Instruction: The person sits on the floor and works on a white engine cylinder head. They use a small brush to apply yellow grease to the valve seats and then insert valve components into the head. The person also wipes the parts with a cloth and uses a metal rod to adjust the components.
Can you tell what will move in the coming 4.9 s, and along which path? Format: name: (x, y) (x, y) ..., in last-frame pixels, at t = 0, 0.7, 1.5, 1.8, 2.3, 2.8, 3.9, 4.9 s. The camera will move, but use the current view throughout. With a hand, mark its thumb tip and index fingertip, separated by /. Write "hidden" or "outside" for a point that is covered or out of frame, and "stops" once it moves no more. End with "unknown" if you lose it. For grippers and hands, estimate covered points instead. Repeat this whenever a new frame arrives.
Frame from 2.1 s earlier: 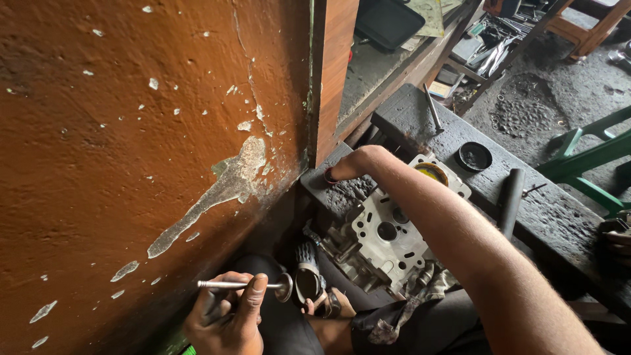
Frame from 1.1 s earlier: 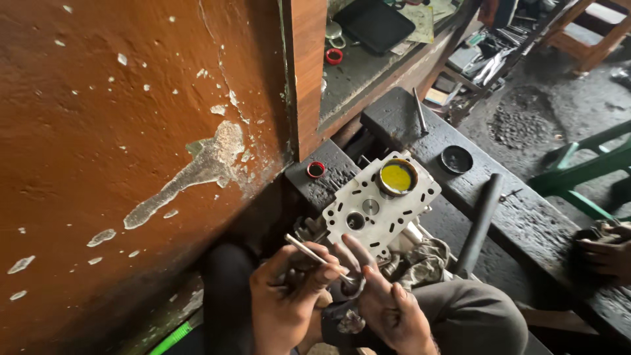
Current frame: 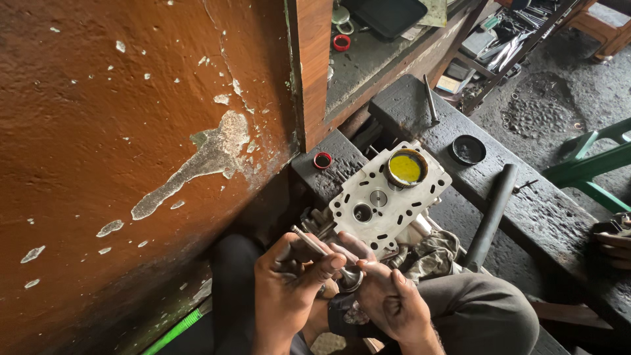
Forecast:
steel engine valve: (325, 254) (314, 246) (306, 245) (307, 247) (320, 264) (277, 226) (297, 172) (320, 154)
dirty grey cloth rag: (430, 256) (430, 256) (406, 268) (399, 269) stops
left hand: (336, 256)/(329, 251) (317, 250)/(318, 241) (310, 244)/(311, 237) (311, 249)/(313, 243) (331, 267)/(318, 258) (268, 229)/(268, 222) (304, 178)/(281, 164) (324, 158)/(318, 148)
right hand: (400, 273)/(362, 265) (463, 238)/(457, 226) (425, 260)/(427, 254) (424, 257)/(418, 251) (419, 264)/(421, 256) (415, 264)/(419, 254) (411, 269)/(417, 257) (407, 274)/(415, 262)

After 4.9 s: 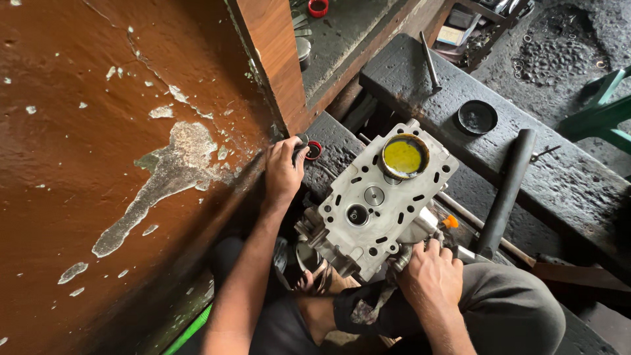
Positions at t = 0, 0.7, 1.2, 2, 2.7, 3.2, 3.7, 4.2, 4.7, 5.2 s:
steel engine valve: (303, 146) (297, 141) (297, 142) (329, 198) (353, 212) (357, 213) (351, 208) stops
dirty grey cloth rag: (392, 276) (392, 275) (391, 274) (391, 278) (391, 278) (393, 278) (427, 257) (432, 261) (425, 266) (365, 227)
left hand: (308, 149)/(300, 140) (302, 147)/(297, 137) (302, 148)/(297, 138) (344, 206)/(324, 190) (348, 221)/(357, 206) (329, 224)/(359, 216) (346, 233)/(362, 217) (348, 235)/(362, 218) (311, 266)/(315, 253) (356, 284)/(345, 283)
right hand: (410, 267)/(419, 253) (408, 266)/(417, 250) (408, 264)/(416, 249) (405, 267)/(417, 252) (409, 266)/(419, 252) (416, 261)/(417, 251) (447, 253)/(458, 242) (451, 241)/(458, 237) (433, 252)/(433, 237) (373, 260)/(353, 221)

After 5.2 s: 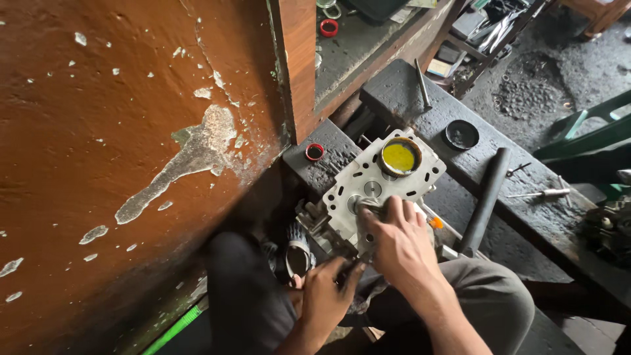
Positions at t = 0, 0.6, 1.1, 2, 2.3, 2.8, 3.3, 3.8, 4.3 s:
dirty grey cloth rag: (373, 213) (367, 210) (377, 222) (397, 240) (374, 308) (364, 305) (330, 300) (308, 295) (305, 295)
lapping stick with orange suction cup: (441, 222) (441, 222) (441, 222) (441, 222) (441, 222) (441, 222) (441, 222) (411, 239) (427, 265)
left hand: (362, 265)/(351, 267) (356, 259)/(348, 258) (362, 258)/(348, 268) (362, 260)/(345, 271) (376, 318)/(374, 281) (352, 338)/(350, 321) (299, 325)/(304, 302) (279, 310)/(310, 274) (320, 296)/(322, 273)
right hand: (378, 242)/(362, 207) (376, 233)/(358, 205) (384, 251)/(360, 216) (399, 257)/(377, 228) (388, 320)/(385, 290) (369, 341)/(377, 327) (448, 240)/(442, 222) (439, 240)/(422, 229) (447, 290)/(442, 260)

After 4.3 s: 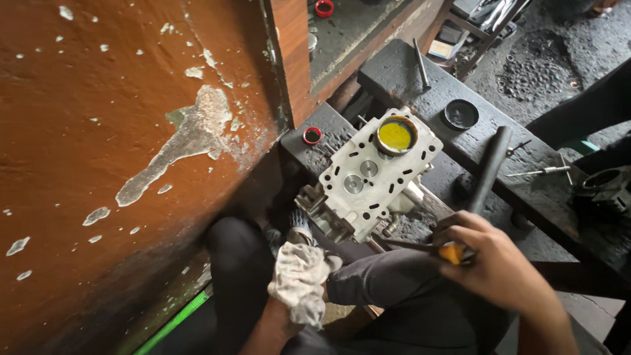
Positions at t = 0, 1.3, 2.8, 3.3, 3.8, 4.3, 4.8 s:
dirty grey cloth rag: (301, 280) (308, 308) (312, 295) (305, 266) (293, 279) (246, 301) (341, 288)
lapping stick with orange suction cup: (419, 248) hidden (299, 293) (305, 272) (263, 267) (225, 289) (328, 259)
left hand: (314, 281)/(317, 258) (312, 322)/(301, 300) (315, 320)/(310, 287) (317, 274)/(323, 263) (288, 276)/(297, 272) (225, 274)/(231, 260) (312, 296)/(319, 272)
right hand: (439, 272)/(434, 243) (346, 338)/(335, 330) (330, 307)/(323, 281) (320, 316)/(321, 299) (323, 311)/(321, 280) (332, 346)/(335, 342) (352, 311)/(342, 276)

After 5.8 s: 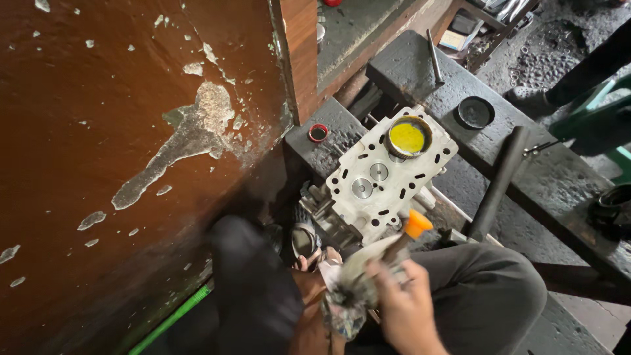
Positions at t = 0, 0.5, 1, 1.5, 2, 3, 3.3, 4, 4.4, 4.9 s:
dirty grey cloth rag: (355, 288) (362, 288) (350, 328) (345, 339) (343, 330) (365, 320) (350, 334) (363, 327) (361, 330) (368, 327)
lapping stick with orange suction cup: (389, 254) (392, 259) (344, 282) (342, 296) (269, 267) (298, 298) (290, 305) (299, 283) (297, 307) (304, 305)
left hand: (345, 317)/(348, 290) (362, 328)/(370, 308) (318, 276)/(335, 259) (335, 275)/(348, 283) (294, 266)/(285, 254) (313, 314)/(328, 299) (301, 322)/(315, 318) (331, 302)/(338, 290) (323, 314)/(320, 312) (327, 312)/(326, 311)
right hand: (375, 264)/(374, 260) (365, 284)/(360, 268) (361, 325)/(348, 336) (363, 328)/(351, 328) (339, 335)/(333, 329) (372, 316)/(376, 282) (373, 342)/(358, 318) (375, 302)/(358, 288) (371, 329)/(365, 300) (371, 321)/(363, 300)

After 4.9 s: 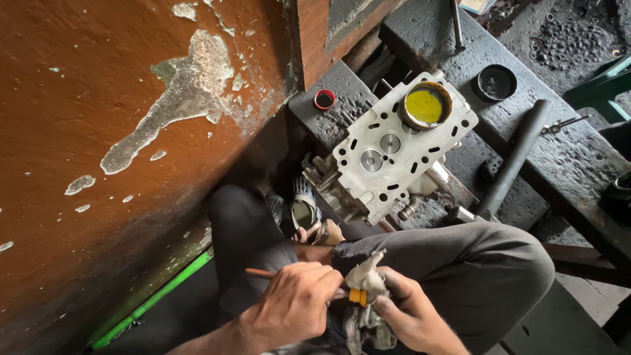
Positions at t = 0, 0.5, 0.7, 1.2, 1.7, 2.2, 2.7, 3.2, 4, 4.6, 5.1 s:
dirty grey cloth rag: (369, 306) (372, 302) (368, 287) (372, 293) (370, 285) (375, 306) (394, 277) (417, 208) stops
lapping stick with orange suction cup: (306, 284) (310, 267) (330, 278) (344, 282) (339, 281) (318, 273) (335, 300) (342, 283) (414, 159) (376, 138) (385, 141)
left hand: (330, 292)/(329, 291) (333, 284)/(343, 274) (357, 284)/(343, 274) (349, 293)/(356, 279) (353, 295)/(342, 278) (335, 287)/(342, 275) (347, 298)/(351, 297) (345, 271)/(349, 270) (361, 244)/(353, 239) (371, 216)/(360, 217) (373, 218)/(360, 215)
right hand: (372, 299)/(364, 279) (386, 278)/(365, 268) (379, 285)/(370, 272) (381, 290)/(371, 269) (373, 289)/(371, 269) (378, 292)/(370, 269) (417, 297)/(405, 264) (434, 237)/(437, 208) (516, 115)/(500, 169) (397, 116)/(422, 150) (418, 106)/(425, 138)

